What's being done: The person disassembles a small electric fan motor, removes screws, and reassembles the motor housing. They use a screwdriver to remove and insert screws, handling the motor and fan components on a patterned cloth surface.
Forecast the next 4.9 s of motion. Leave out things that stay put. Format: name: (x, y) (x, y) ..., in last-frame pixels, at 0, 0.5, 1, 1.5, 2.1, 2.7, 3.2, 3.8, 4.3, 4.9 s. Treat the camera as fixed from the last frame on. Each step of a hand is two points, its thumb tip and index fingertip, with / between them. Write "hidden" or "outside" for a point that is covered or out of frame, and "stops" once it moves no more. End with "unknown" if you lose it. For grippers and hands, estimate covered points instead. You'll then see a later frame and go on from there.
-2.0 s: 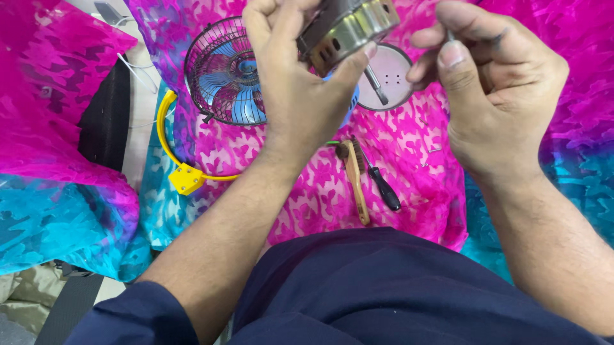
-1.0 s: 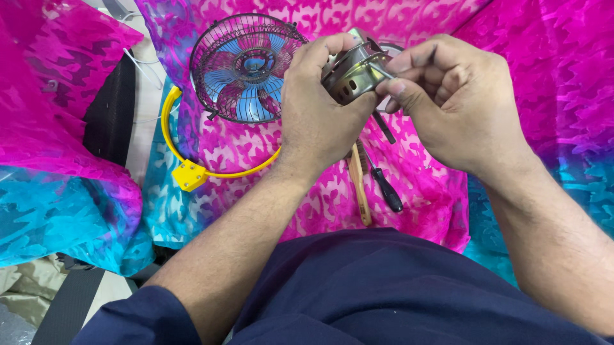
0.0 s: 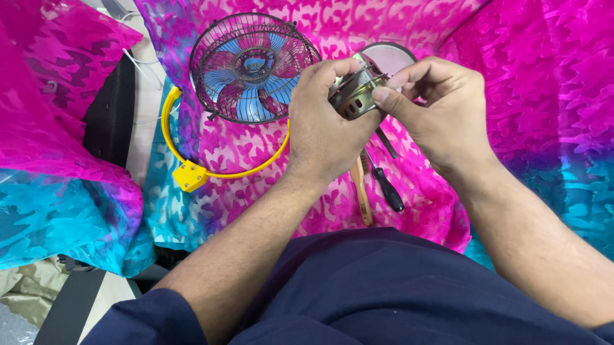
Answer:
metal fan motor: (358, 91) (335, 152) (334, 169) (340, 165) (341, 167) (341, 165) (333, 165) (330, 167) stops
black-handled screwdriver: (380, 177) (380, 177) (380, 177) (380, 177) (380, 177) (373, 178) (400, 175) (379, 192) (377, 192) (360, 147)
left hand: (381, 107)/(355, 66) (348, 157)/(333, 137) (344, 178)/(331, 153) (348, 160)/(337, 151) (350, 168)/(337, 157) (354, 168)/(339, 157) (344, 160)/(336, 155) (342, 159)/(331, 154) stops
right hand: (379, 94)/(388, 91) (349, 153)/(359, 156) (344, 168)/(350, 169) (355, 168)/(351, 165) (362, 170)/(355, 166) (377, 194)/(386, 181) (404, 192)/(404, 182) (384, 207)/(386, 201) (386, 207)/(388, 200) (358, 160)/(359, 167)

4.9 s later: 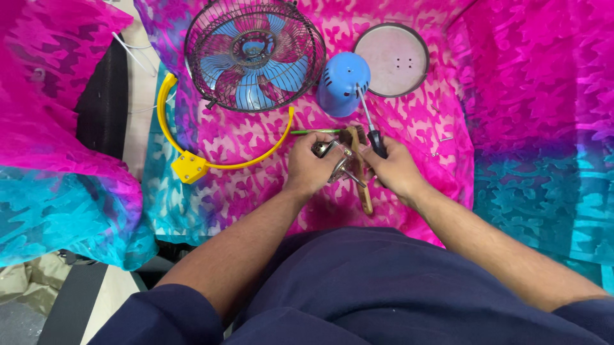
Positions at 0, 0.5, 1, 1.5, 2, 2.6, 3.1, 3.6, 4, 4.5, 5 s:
metal fan motor: (332, 156) (330, 157) (336, 156) (343, 153) (343, 149) (344, 150) (346, 148) (347, 149) (344, 147) (341, 145) (334, 144)
black-handled screwdriver: (373, 132) (357, 136) (362, 138) (366, 140) (372, 153) (383, 178) (387, 185) (386, 190) (384, 186) (382, 181) (382, 175)
left hand: (343, 149)/(333, 143) (339, 154)/(332, 145) (348, 158)/(335, 145) (354, 159)/(336, 142) (355, 153)/(337, 136) (352, 156)/(339, 136) (352, 155)/(341, 136) (355, 156)/(344, 138) (352, 154)/(340, 138) (348, 148)/(334, 134) (345, 145)/(329, 133)
right hand: (363, 148)/(364, 155) (345, 152)/(347, 154) (350, 152)/(351, 156) (352, 152)/(350, 156) (372, 162)/(367, 171) (384, 186)/(385, 198) (388, 192)/(390, 205) (386, 195)/(381, 206) (383, 194)/(380, 203) (381, 187)/(376, 195) (382, 184)/(382, 189)

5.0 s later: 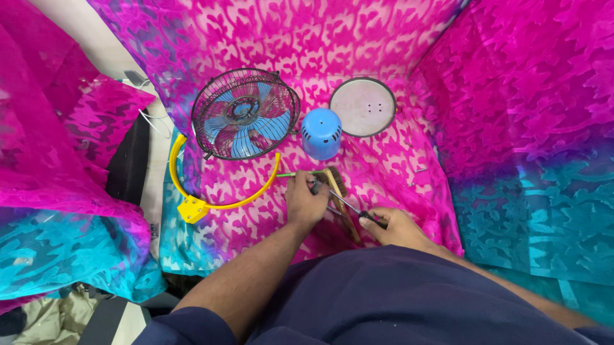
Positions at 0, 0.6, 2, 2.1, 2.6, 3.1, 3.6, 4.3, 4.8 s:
metal fan motor: (317, 189) (315, 199) (312, 198) stops
black-handled screwdriver: (361, 214) (362, 210) (358, 203) stops
left hand: (326, 188)/(311, 179) (310, 173)/(313, 174) (306, 181)/(309, 179) (308, 180)/(310, 179) (306, 180)/(309, 180) (306, 183)/(308, 181) stops
right hand: (362, 222)/(363, 226) (364, 222)/(363, 218) (366, 208)/(366, 211) (365, 214)/(368, 211) (365, 217)/(367, 209) (368, 216)/(371, 207) (367, 213)/(369, 210) stops

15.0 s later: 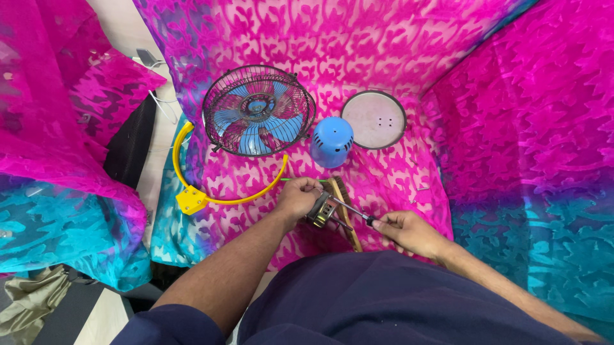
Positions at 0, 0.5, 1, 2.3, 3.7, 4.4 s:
right hand: (376, 228)/(382, 235) (378, 229)/(375, 232) (378, 223)/(380, 234) (377, 228)/(380, 223) (376, 226)/(380, 228) (381, 227)/(387, 220)

